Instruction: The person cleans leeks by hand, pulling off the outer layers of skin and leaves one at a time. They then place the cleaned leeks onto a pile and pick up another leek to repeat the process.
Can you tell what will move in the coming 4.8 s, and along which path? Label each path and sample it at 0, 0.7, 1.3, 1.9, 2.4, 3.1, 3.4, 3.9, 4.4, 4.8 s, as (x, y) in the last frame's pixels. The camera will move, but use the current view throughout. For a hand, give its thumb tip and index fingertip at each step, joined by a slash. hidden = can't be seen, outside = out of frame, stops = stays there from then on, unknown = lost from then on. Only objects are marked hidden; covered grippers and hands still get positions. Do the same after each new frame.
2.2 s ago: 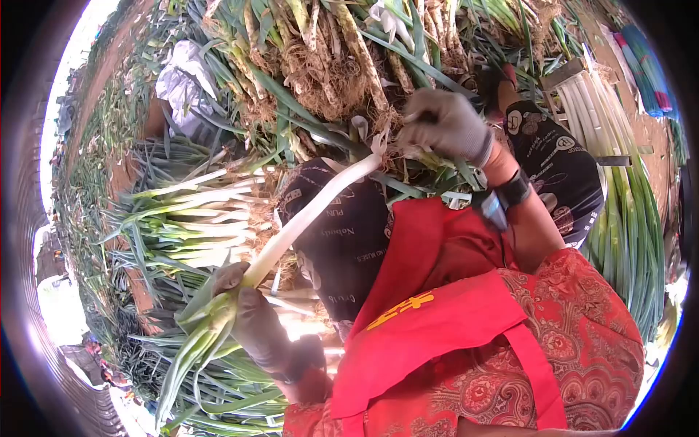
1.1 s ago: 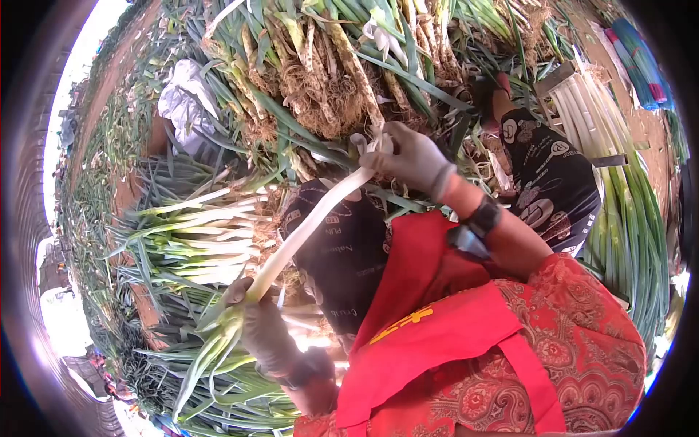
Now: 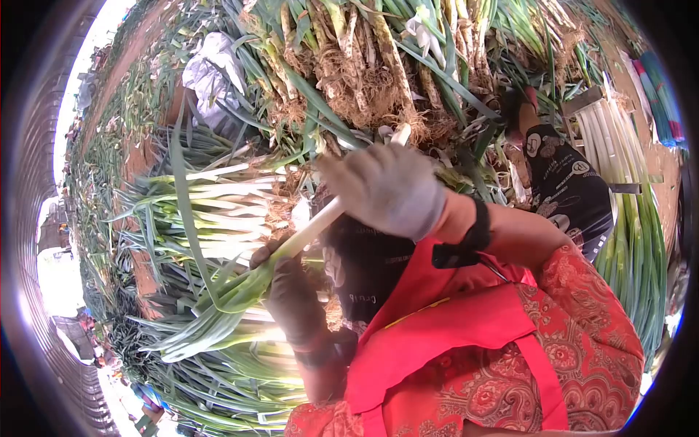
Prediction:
leek with a long bent leaf: (289, 249) (299, 261) (302, 264) (235, 227) (126, 231) (195, 219) (195, 219) (195, 219) hidden hidden
leek with a drooping leaf: hidden hidden hidden hidden hidden (279, 29) (262, 21) (272, 22) (348, 35) (461, 29)
left hand: (282, 258)/(269, 245) (301, 271)/(276, 266) (298, 272)/(278, 274) (200, 233)/(198, 201) (106, 218)/(113, 216) (182, 225)/(177, 230) (239, 228)/(239, 224) (231, 208)/(233, 205) (262, 101)/(290, 115) (394, 84)/(399, 56)
right hand: (344, 180)/(331, 155) (364, 196)/(354, 163) (439, 90)/(437, 92) (468, 125)/(470, 125) (430, 167)/(431, 161) (331, 129)/(339, 128) (267, 34)/(274, 33) (287, 43)/(296, 37) (459, 171)/(442, 149) (526, 205)/(535, 178)

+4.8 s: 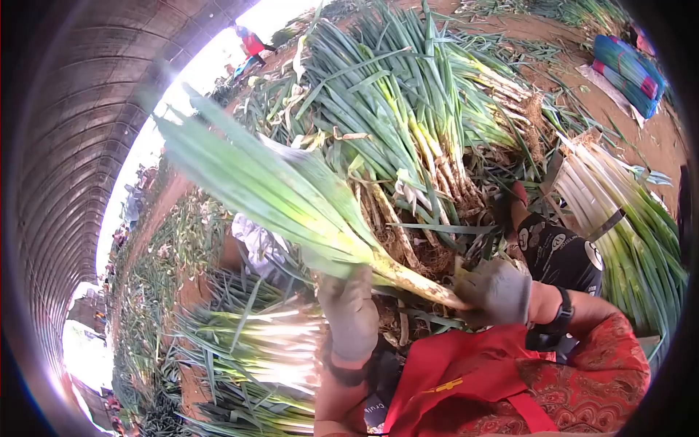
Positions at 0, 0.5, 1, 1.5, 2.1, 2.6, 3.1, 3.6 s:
leek with a drooping leaf: (366, 257) (399, 192) (368, 225) (353, 252) (347, 282) (332, 323) (317, 338) (301, 352)
left hand: (361, 273)/(359, 260) (426, 259)/(423, 260) (355, 232)/(381, 224) (364, 233)/(374, 253) (428, 280)/(432, 284) (283, 302)/(305, 288) (275, 319)/(295, 306) (252, 348)/(268, 334)
right hand: (464, 311)/(465, 292) (462, 268)/(467, 246) (452, 304)/(443, 296) (446, 309)/(436, 313) (449, 313)/(461, 297) (404, 331)/(400, 300) (427, 364)/(441, 360) (531, 302)/(533, 294)

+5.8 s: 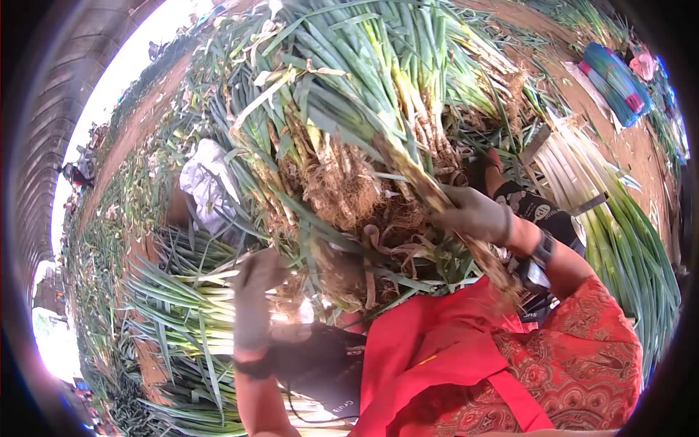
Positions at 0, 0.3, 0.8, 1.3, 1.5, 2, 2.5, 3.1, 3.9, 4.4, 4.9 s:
thick leek with broad leaves: (393, 153) (476, 188) (434, 147) (427, 170) (379, 212) (387, 216) (388, 232) (381, 220) (368, 200) (366, 183) (342, 189)
left hand: (268, 268)/(284, 260) (468, 200)/(463, 191) (427, 189)/(418, 180) (356, 222)/(384, 220) (340, 189)/(345, 184) (371, 204)/(369, 200) (357, 210)/(355, 205) (368, 216)/(363, 207) (366, 208)/(363, 202) (401, 300)/(409, 306) (346, 225)/(362, 219)
right hand: (441, 224)/(435, 215) (542, 311)/(545, 286) (474, 284)/(456, 263) (485, 278)/(467, 263) (455, 306)/(456, 289) (399, 224)/(394, 202) (490, 225)/(482, 228) (436, 293)/(427, 289) (428, 247)/(437, 239) (430, 255)/(433, 243) (426, 260)/(420, 254)

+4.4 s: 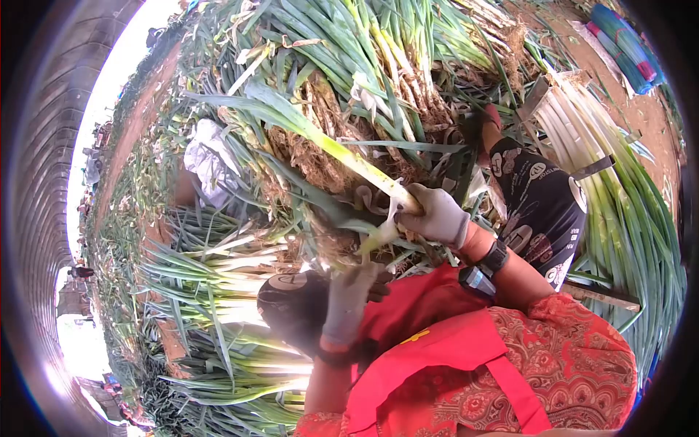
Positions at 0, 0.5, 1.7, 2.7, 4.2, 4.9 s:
thick leek with broad leaves: (330, 146) (292, 156) (285, 174) (264, 265) (177, 298) hidden
left hand: (369, 263)/(383, 269) (283, 192)/(312, 183) (396, 224)/(398, 218) (215, 249)/(234, 239) (138, 298)/(149, 290) (231, 239)/(241, 230)
right hand: (400, 216)/(407, 204) (389, 222)/(389, 216) (419, 218)/(411, 209) (343, 273)/(354, 302) (446, 241)/(440, 219) (285, 179)/(289, 177)

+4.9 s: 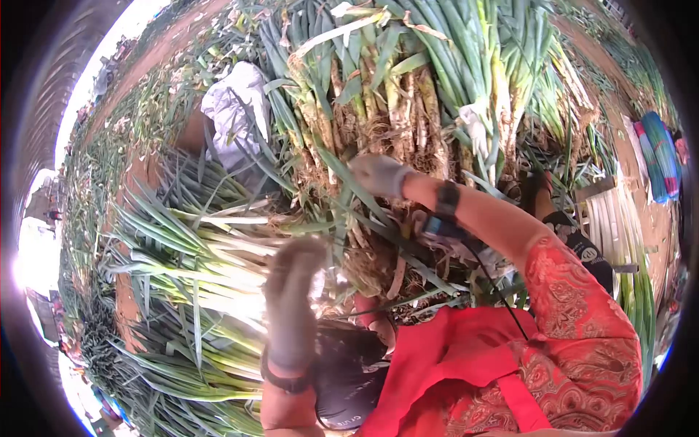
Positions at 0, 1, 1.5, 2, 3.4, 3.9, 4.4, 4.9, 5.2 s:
leek with fanned green leaves: hidden (391, 165) (474, 228) (419, 189) (469, 176) (499, 159) (463, 178) (472, 196) (459, 192)
left hand: (306, 257)/(315, 243) (319, 234)/(324, 225) (462, 215)/(456, 204) (413, 178)/(408, 174) (477, 190)/(467, 194) (483, 281)/(481, 293) (446, 235)/(462, 194) (495, 235)/(497, 207) (483, 256)/(489, 262)
right hand: (355, 175)/(357, 173) (417, 232)/(410, 224) (502, 258)/(493, 235) (542, 218)/(526, 226) (516, 268)/(517, 253) (538, 266)/(518, 263) (517, 290)/(495, 297) (513, 292)/(491, 292) (538, 286)/(522, 274)

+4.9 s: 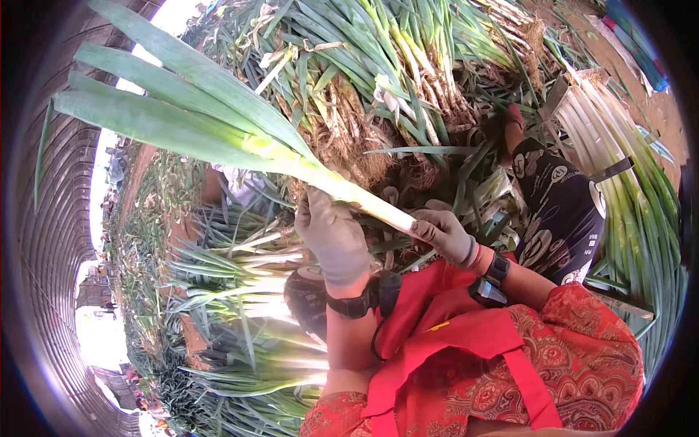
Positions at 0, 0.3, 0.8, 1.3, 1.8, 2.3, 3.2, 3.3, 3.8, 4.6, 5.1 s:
leek with fanned green leaves: (306, 169) (300, 170) (293, 168) (305, 152) (300, 190) (282, 207) (258, 225) (258, 225) (260, 223) (258, 237) (276, 209)
left hand: (313, 187)/(318, 168) (356, 203)/(370, 207) (338, 211)/(332, 203) (343, 232)/(335, 215) (288, 173)/(287, 163) (260, 203)/(244, 179) (217, 229)/(212, 208) (220, 228)/(214, 204) (224, 225)/(230, 188) (205, 249)/(204, 203) (239, 209)/(272, 190)
right hand: (414, 226)/(404, 232) (424, 213)/(414, 208) (416, 218)/(409, 225) (428, 207)/(417, 217) (376, 175)/(375, 152) (364, 160)/(362, 154) (478, 137)/(480, 134) (451, 145)/(447, 138) (315, 220)/(312, 209) (426, 165)/(426, 157) (327, 188)/(336, 185)

